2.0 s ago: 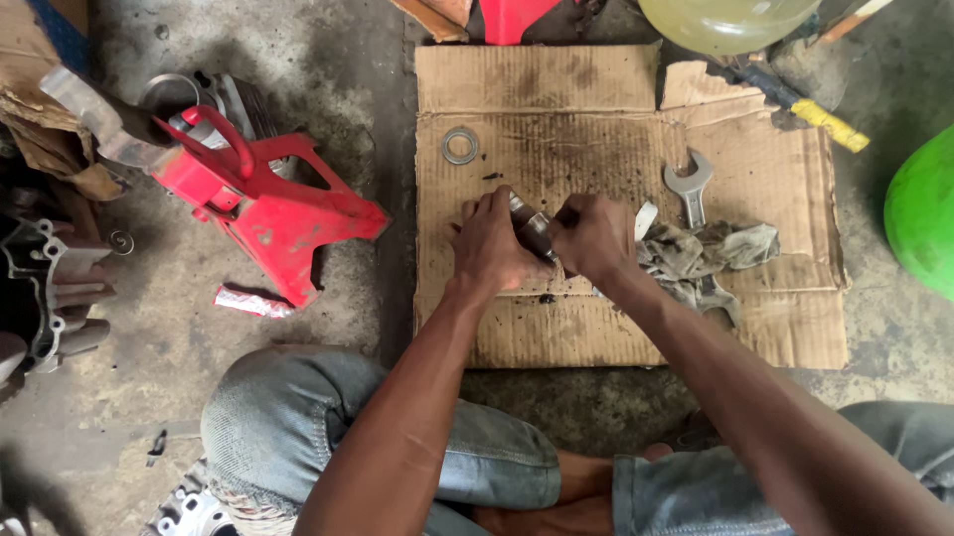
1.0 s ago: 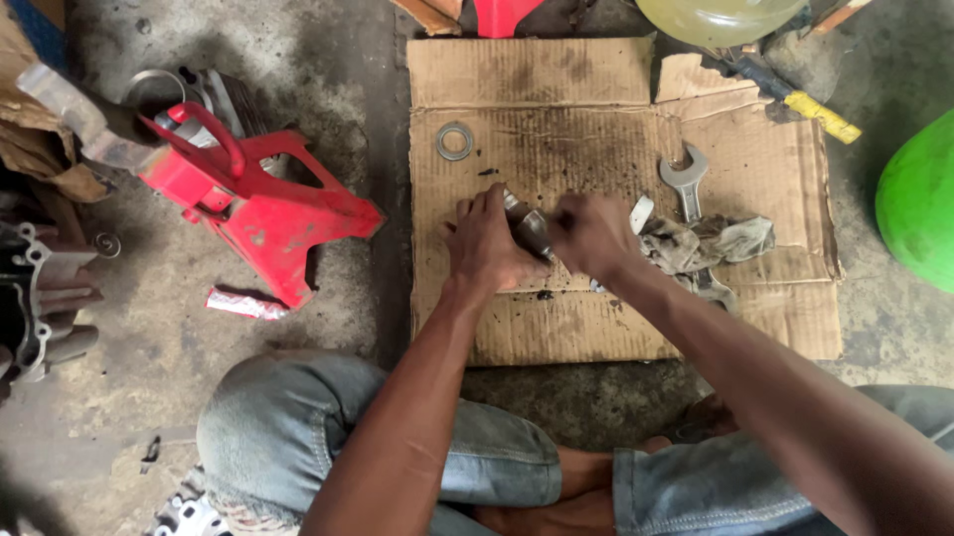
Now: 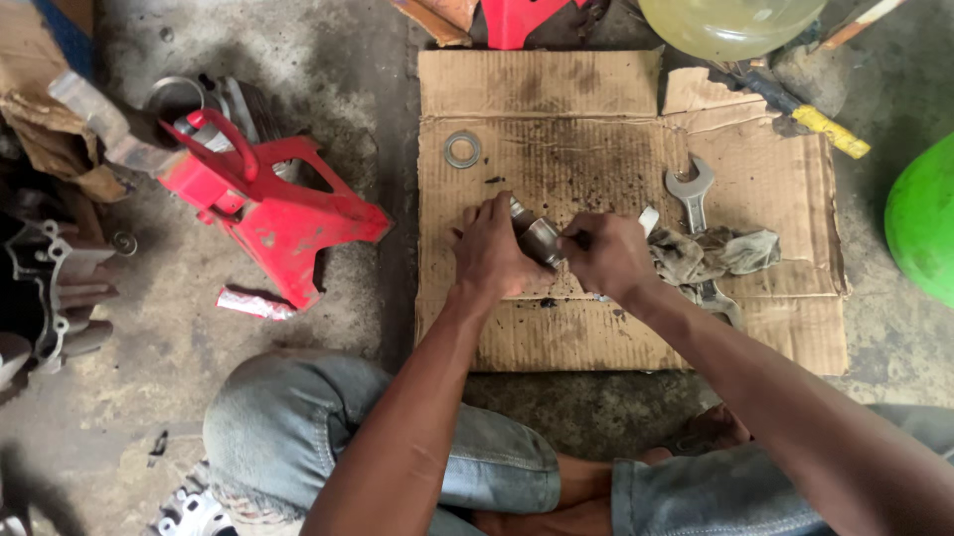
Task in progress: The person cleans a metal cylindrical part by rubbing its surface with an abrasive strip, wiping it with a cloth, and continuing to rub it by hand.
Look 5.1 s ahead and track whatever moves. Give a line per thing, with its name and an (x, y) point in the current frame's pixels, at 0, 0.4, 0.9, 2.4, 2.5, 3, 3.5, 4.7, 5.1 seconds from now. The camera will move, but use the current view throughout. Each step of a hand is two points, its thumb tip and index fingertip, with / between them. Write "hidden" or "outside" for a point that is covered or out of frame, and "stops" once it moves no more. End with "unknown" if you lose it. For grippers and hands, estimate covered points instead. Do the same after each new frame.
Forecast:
dark abrasive strip: (577, 240) (565, 226) (556, 213) (535, 244) (535, 248) (535, 247) (542, 253) (534, 249) (631, 249)
right hand: (564, 241)/(566, 241) (555, 227)/(556, 226) (543, 216)/(551, 213) (526, 212)/(559, 196) (529, 220)/(567, 205) (527, 223)/(570, 222) (539, 223)/(568, 225) (531, 229)/(547, 226) (629, 243)/(637, 253)

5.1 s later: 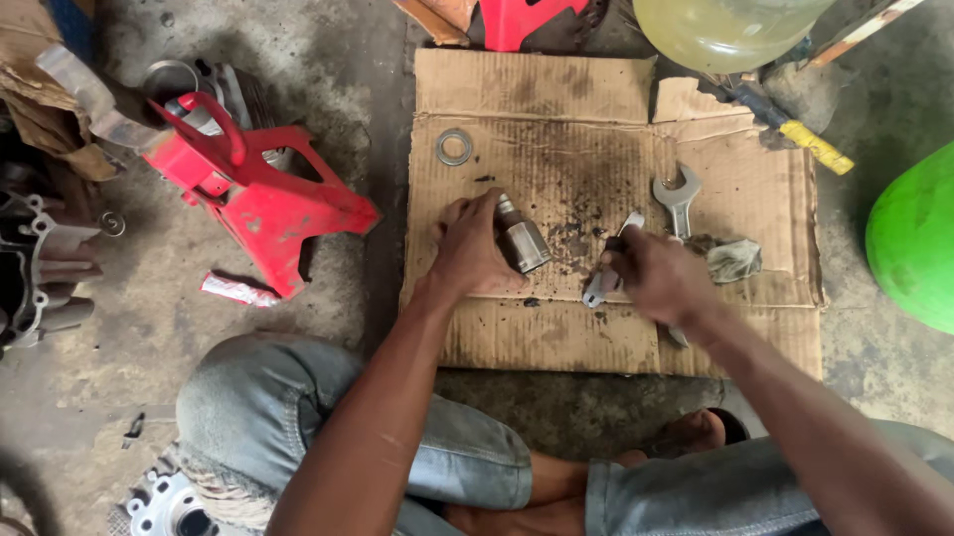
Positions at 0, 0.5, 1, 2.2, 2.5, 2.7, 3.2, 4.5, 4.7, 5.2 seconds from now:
metal cylindrical part: (520, 238) (517, 234) (510, 222) (524, 230) (519, 242) (525, 228) (553, 235) (517, 242) stops
dark abrasive strip: (611, 259) (589, 300) (589, 300) (589, 300) (577, 291) (590, 278) (590, 225) (548, 245) (535, 251) hidden
dirty grey cloth: (721, 261) (683, 268) (542, 254) (742, 250) (709, 254) stops
left hand: (518, 288)/(492, 190) (514, 288)/(495, 186) (518, 286)/(494, 190) (554, 232)/(507, 250) (529, 230)/(515, 238) (523, 206)/(542, 204) (529, 183)/(552, 201) (483, 205)/(500, 212) (473, 209)/(492, 209) (502, 202)/(507, 220)
right hand: (607, 252)/(616, 262) (662, 245)/(670, 245) (575, 284)/(515, 260) (671, 250)/(668, 223) (577, 291)/(597, 290) (587, 291)/(599, 286) (598, 233)/(586, 221) (547, 238)/(549, 220) (540, 270)/(540, 225) (537, 331)/(538, 235)

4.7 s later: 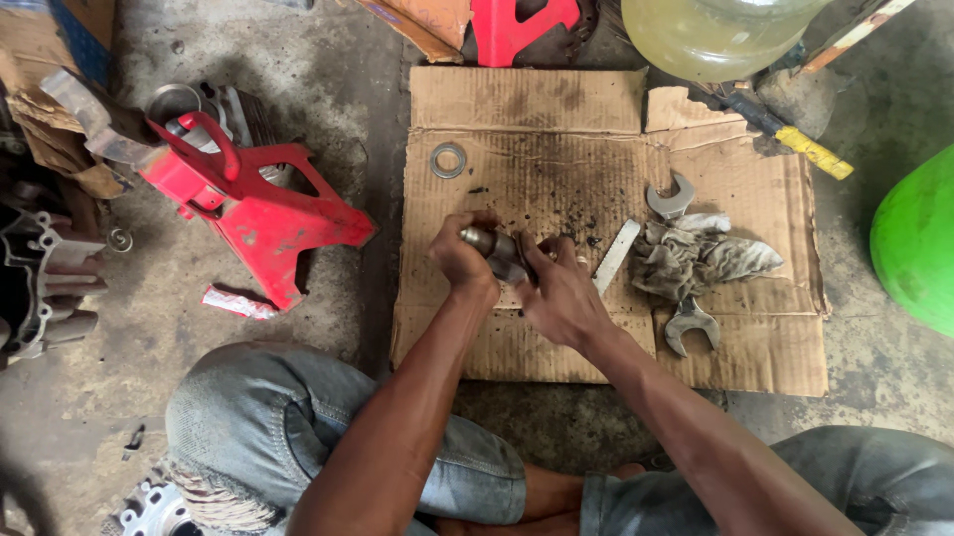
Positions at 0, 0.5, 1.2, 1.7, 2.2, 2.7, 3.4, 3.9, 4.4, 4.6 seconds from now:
dark abrasive strip: (525, 256) hidden hidden hidden (504, 254) hidden hidden hidden hidden hidden
left hand: (460, 217)/(479, 216) (488, 208)/(493, 226) (468, 213)/(478, 226) (464, 209)/(475, 225) (464, 208)/(474, 224) (464, 211)/(476, 225) (467, 214)/(476, 230) (460, 218)/(471, 222) (456, 219)/(470, 233) (457, 223)/(470, 234)
right hand: (525, 274)/(525, 230) (525, 335)/(524, 239) (512, 319)/(525, 224) (513, 315)/(525, 227) (501, 290)/(504, 224) (491, 247)/(506, 214) (500, 183)/(510, 194) (494, 175)/(500, 210) (503, 168)/(505, 204) (504, 172)/(509, 214)

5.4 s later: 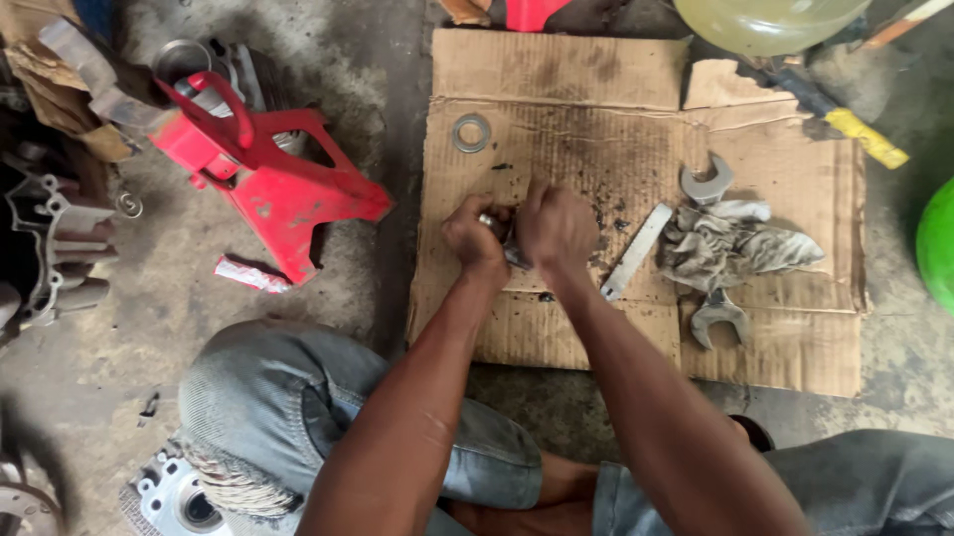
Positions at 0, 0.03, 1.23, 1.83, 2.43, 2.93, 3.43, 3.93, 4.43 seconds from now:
metal cylindrical part: (507, 238) (506, 238) (516, 248) (517, 245) (520, 242) (528, 250) (554, 244) (545, 231) (542, 235)
dark abrasive strip: hidden hidden hidden hidden hidden (660, 251) (627, 208) (555, 252) (568, 256)
left hand: (480, 195)/(493, 210) (481, 195)/(494, 209) (483, 204)/(497, 212) (480, 202)/(492, 210) (480, 193)/(491, 200) (519, 194)/(538, 215) (549, 178)/(570, 203) (529, 178)/(550, 210) (521, 180)/(543, 211)
right hand: (541, 167)/(542, 201) (538, 170)/(540, 205) (543, 175)/(552, 206) (529, 175)/(532, 188) (545, 157)/(554, 203) (655, 224)/(641, 206) (627, 206)/(623, 186) (534, 276)/(547, 248) (545, 276)/(550, 260)

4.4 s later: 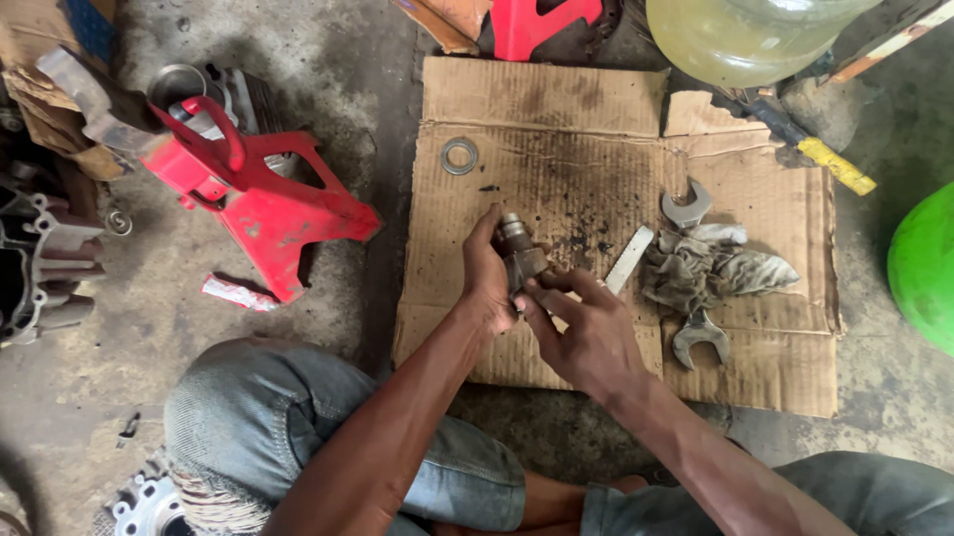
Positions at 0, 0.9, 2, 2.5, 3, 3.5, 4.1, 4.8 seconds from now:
metal cylindrical part: (522, 258) (522, 274) (525, 265) (529, 266) (529, 271) (536, 275) (537, 277) (538, 269)
dark abrasive strip: (546, 278) (539, 283) (552, 279) (553, 283) (543, 275) (533, 255) (534, 246) (533, 267)
left hand: (500, 204)/(522, 234) (507, 212)/(524, 241) (507, 202)/(516, 231) (514, 208)/(526, 236) (514, 206)/(524, 236) (519, 213)/(534, 249) (514, 217)/(531, 244) (526, 213)/(543, 241)
right hand: (524, 297)/(529, 282) (530, 287)/(537, 282) (529, 283)/(555, 278) (531, 286)/(550, 286) (538, 272)/(557, 255) (532, 278)/(547, 264) (528, 266)/(554, 284) (535, 270)/(566, 285)

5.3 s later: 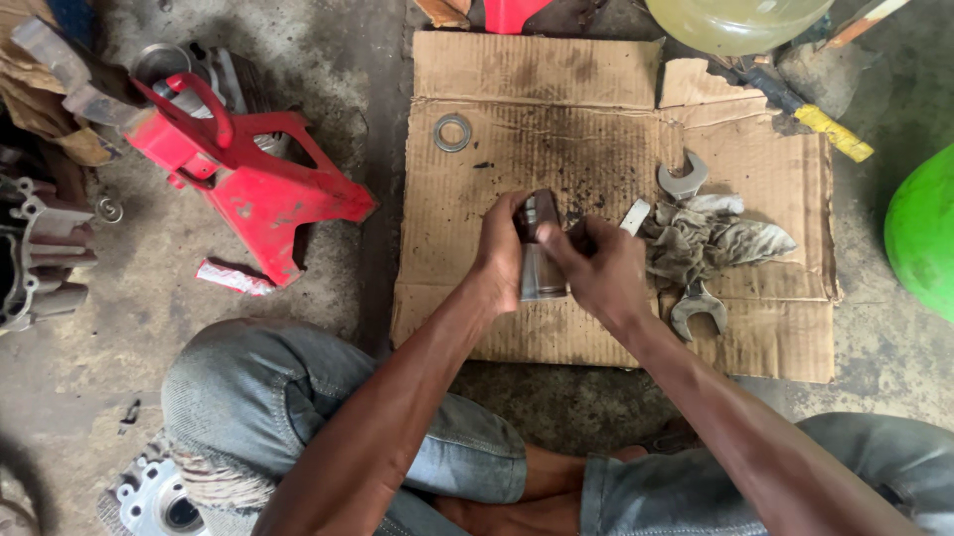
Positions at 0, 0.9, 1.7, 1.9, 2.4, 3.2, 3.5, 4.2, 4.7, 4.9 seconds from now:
metal cylindrical part: (540, 253) (532, 241) (524, 241) (529, 238) (540, 248) (541, 247) (548, 248) (537, 245) stops
dark abrasive strip: (546, 217) (525, 254) (525, 231) (527, 216) (566, 200) (559, 225) (568, 218) (550, 237) (544, 215) (542, 205)
left hand: (516, 188)/(545, 211) (508, 180)/(530, 204) (511, 183)/(549, 217) (513, 166)/(548, 201) (528, 165)/(576, 213) (557, 193)/(580, 218) (568, 203)/(576, 213) (508, 158)/(565, 219) (516, 171)/(560, 213) (522, 172)/(560, 213)
right hand: (547, 232)/(564, 255) (518, 276)/(555, 225) (531, 257)/(554, 243) (523, 235)/(564, 187) (567, 213)/(549, 219) (549, 221)/(542, 220) (571, 217)/(577, 194) (529, 254)/(561, 188) (544, 224)/(577, 181) (538, 223)/(568, 178)

